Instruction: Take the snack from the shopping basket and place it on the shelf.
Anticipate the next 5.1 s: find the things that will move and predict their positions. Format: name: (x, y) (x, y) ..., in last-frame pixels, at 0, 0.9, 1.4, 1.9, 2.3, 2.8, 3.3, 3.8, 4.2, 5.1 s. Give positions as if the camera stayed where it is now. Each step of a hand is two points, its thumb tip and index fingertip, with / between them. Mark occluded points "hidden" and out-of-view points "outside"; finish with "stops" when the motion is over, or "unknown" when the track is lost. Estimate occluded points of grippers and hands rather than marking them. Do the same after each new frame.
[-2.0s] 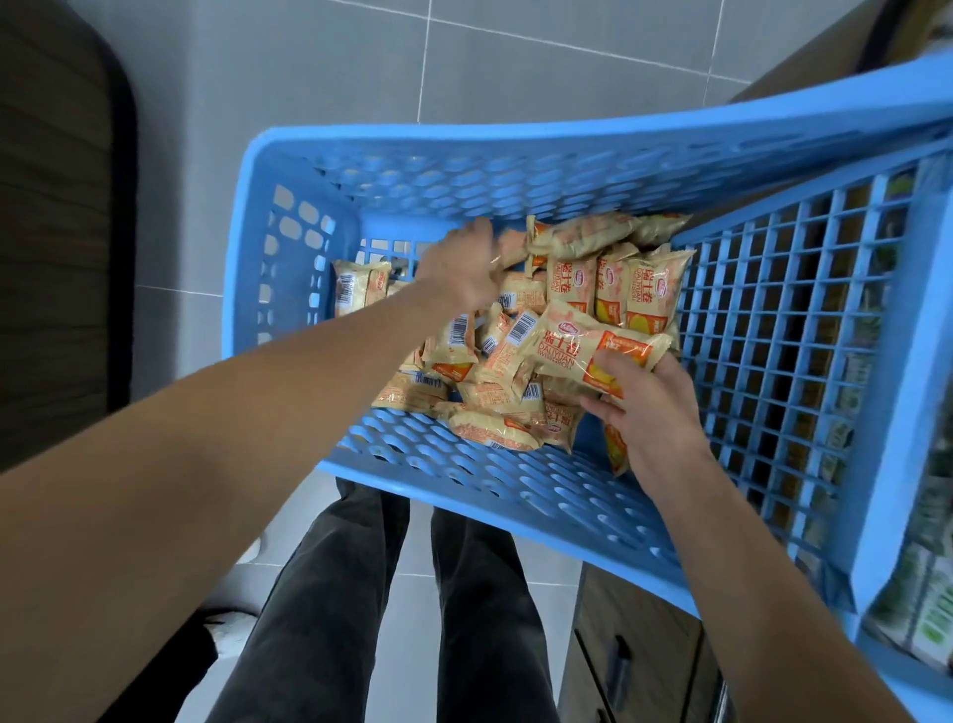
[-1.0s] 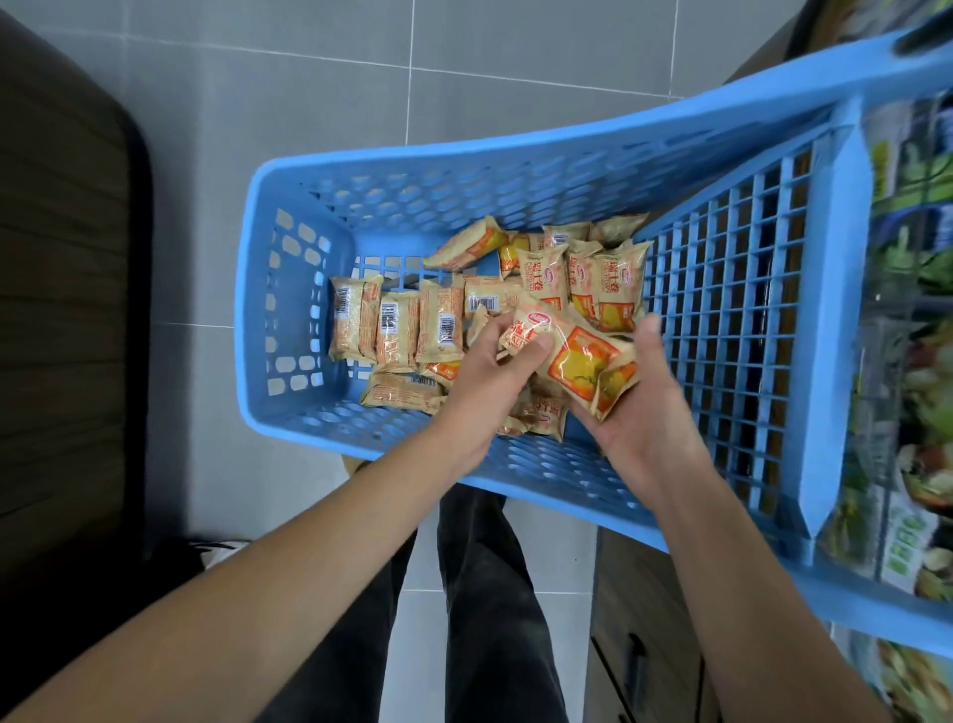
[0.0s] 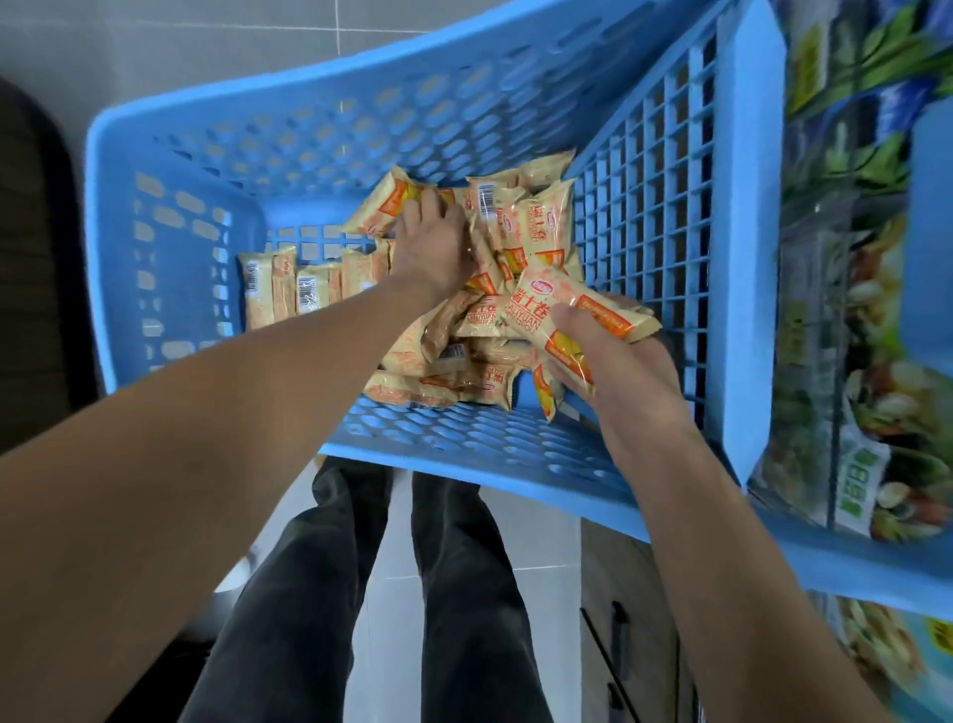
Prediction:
beige and orange Swiss roll packet: (482, 256) outside hidden hidden hidden hidden hidden hidden hidden hidden
left hand: (472, 257)/(451, 217) outside unknown

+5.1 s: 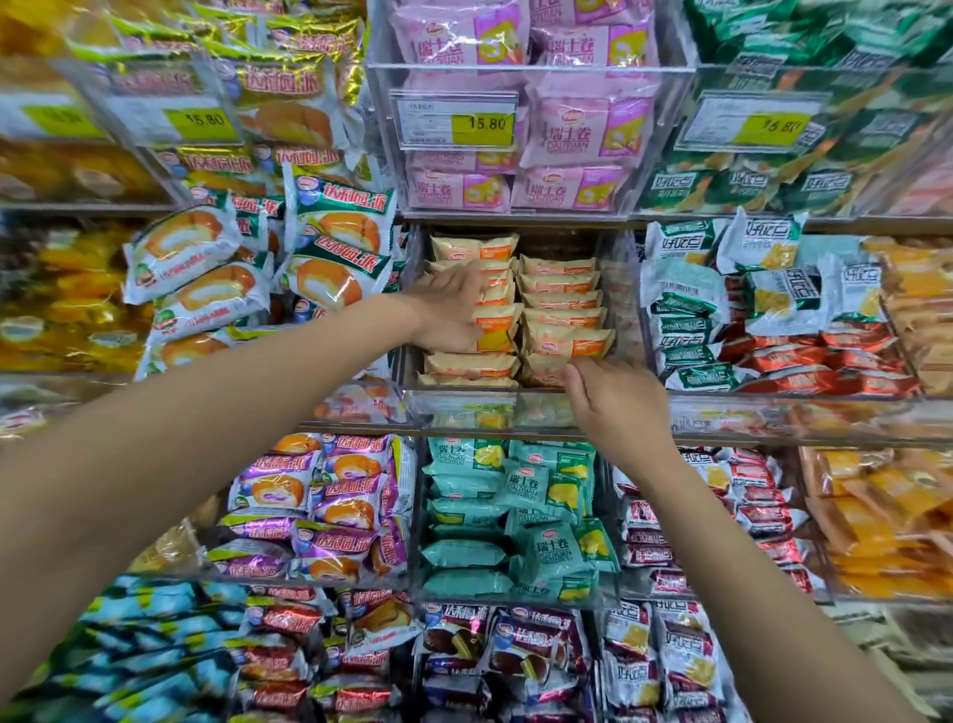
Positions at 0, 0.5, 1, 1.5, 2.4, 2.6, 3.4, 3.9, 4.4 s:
beige and orange Swiss roll packet: (476, 316) (479, 327) (469, 343) hidden hidden hidden hidden hidden hidden
beige and orange Swiss roll packet: (479, 332) (480, 342) (468, 359) hidden hidden hidden hidden hidden hidden
left hand: (478, 328)/(485, 278) (466, 333)/(485, 288) (420, 585)/(423, 537) outside outside outside outside outside outside
right hand: (569, 365)/(580, 386) (574, 365)/(585, 384) (527, 521)/(526, 492) outside outside outside outside outside outside

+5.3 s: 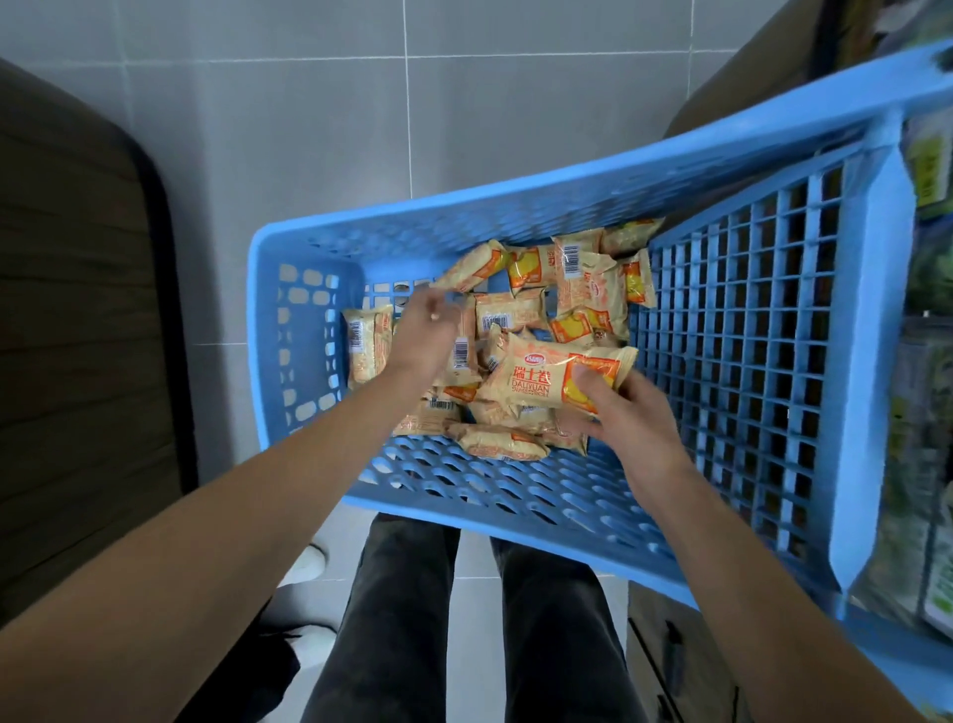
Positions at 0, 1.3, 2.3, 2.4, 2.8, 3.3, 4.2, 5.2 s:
beige and orange Swiss roll packet: (554, 388) (762, 659) hidden hidden hidden hidden hidden hidden
beige and orange Swiss roll packet: (558, 373) (793, 624) hidden hidden hidden hidden hidden hidden
beige and orange Swiss roll packet: (471, 270) (517, 409) hidden hidden hidden hidden hidden hidden
left hand: (455, 302)/(455, 298) (491, 468)/(492, 460) unknown
right hand: (573, 364)/(574, 354) (850, 631)/(835, 607) unknown

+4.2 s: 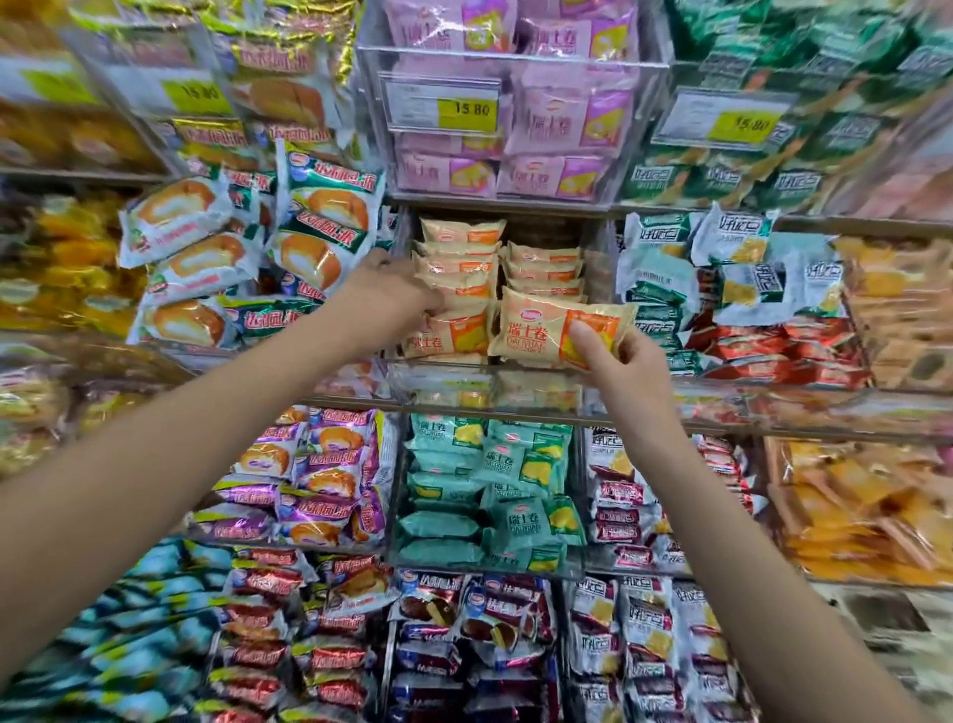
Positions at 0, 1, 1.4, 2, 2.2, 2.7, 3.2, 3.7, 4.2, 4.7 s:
beige and orange Swiss roll packet: (554, 343) (461, 322) (462, 312) (465, 318) (468, 318) (462, 324) (458, 326) hidden hidden hidden
beige and orange Swiss roll packet: (560, 329) (459, 337) (458, 344) (457, 345) (459, 346) (459, 349) (455, 348) hidden hidden hidden
left hand: (423, 314)/(441, 299) (436, 342)/(461, 314) (430, 341)/(453, 329) (426, 345)/(447, 330) (435, 347)/(452, 326) (423, 349)/(442, 332) (421, 356)/(439, 323) outside outside outside
right hand: (572, 321)/(570, 328) (452, 336)/(463, 316) (487, 314)/(493, 288) (475, 346)/(486, 305) (477, 348)/(483, 306) (471, 350)/(486, 309) (476, 372)/(501, 319) outside outside outside

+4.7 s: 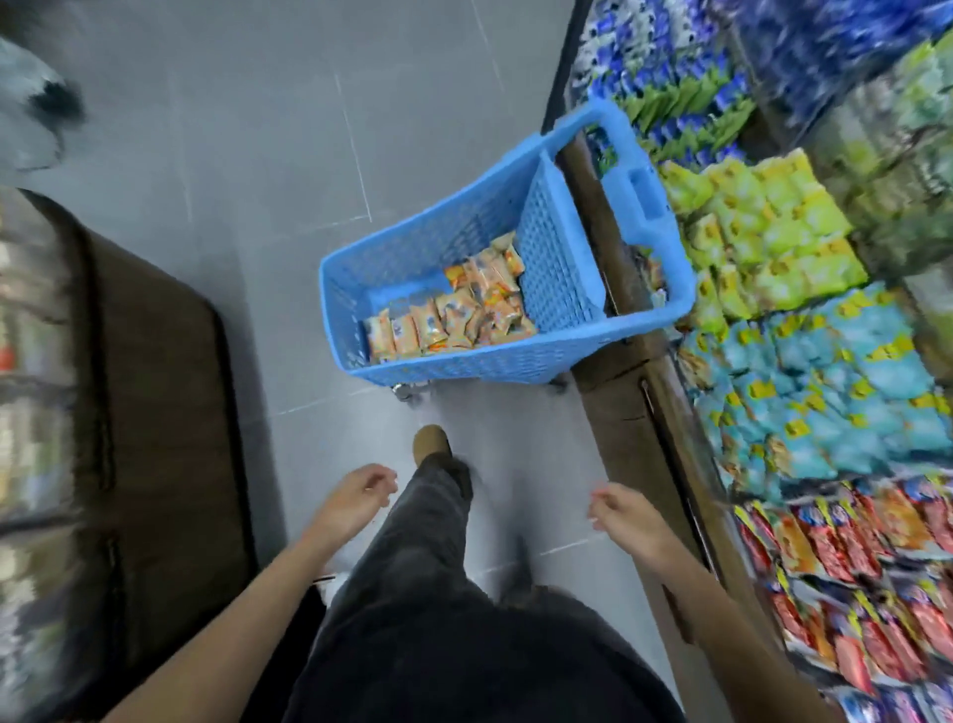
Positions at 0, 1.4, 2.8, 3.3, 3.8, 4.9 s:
beige and orange Swiss roll packet: hidden (462, 320) (535, 283) (535, 277) (534, 277) (524, 291)
beige and orange Swiss roll packet: hidden (489, 287) (497, 296) (506, 306) (478, 276) (525, 284)
left hand: (389, 483)/(397, 483) (460, 313)/(460, 319) (484, 307)/(492, 288) (489, 320)/(518, 311) (471, 265)/(468, 265) (478, 259)/(477, 256)
right hand: (594, 507)/(585, 513) (509, 309)/(509, 320) (534, 287)/(546, 281) (533, 281)/(545, 277) (532, 280)/(540, 267) (524, 278)/(531, 278)

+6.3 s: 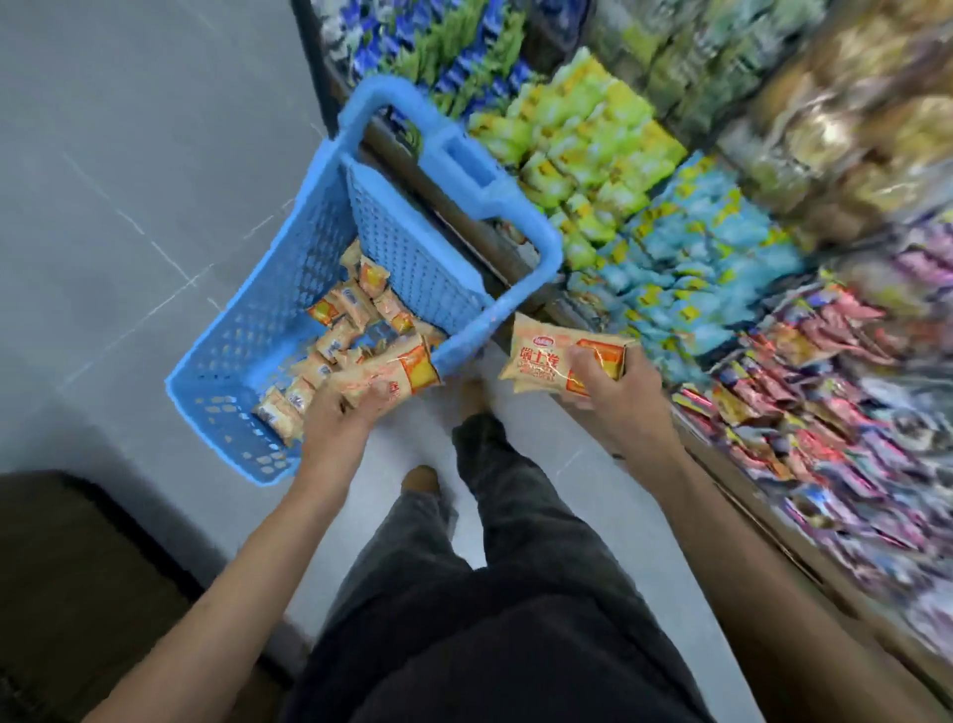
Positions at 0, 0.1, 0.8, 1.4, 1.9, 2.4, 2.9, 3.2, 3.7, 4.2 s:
beige and orange Swiss roll packet: (563, 376) (640, 410) outside outside outside outside outside outside outside outside
beige and orange Swiss roll packet: (567, 358) (649, 393) outside outside outside outside outside outside outside outside
beige and orange Swiss roll packet: (387, 373) (436, 363) outside outside outside outside outside outside outside hidden
left hand: (380, 378)/(376, 368) (433, 371)/(437, 363) outside outside outside outside outside outside outside outside
right hand: (567, 346)/(582, 353) (655, 376)/(667, 391) outside outside outside outside outside outside outside outside

